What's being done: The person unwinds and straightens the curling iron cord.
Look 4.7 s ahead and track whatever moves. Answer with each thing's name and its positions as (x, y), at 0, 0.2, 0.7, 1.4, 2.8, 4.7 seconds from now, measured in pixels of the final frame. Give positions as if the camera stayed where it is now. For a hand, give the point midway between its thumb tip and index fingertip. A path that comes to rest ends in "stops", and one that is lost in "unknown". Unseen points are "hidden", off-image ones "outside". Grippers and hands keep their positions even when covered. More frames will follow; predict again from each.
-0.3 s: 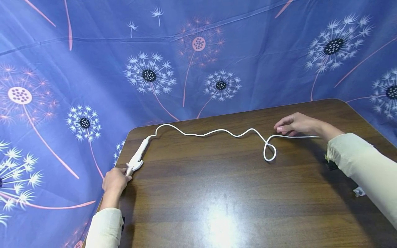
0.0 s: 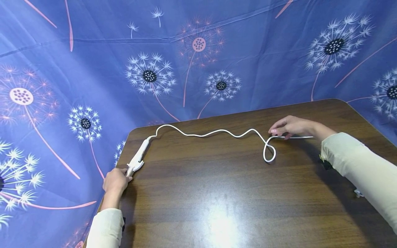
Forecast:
white curling iron cord with plug: (264, 141) (264, 141) (266, 142) (274, 125) hidden (257, 127)
right hand: (276, 132) (274, 135) (277, 142) (305, 121) unknown

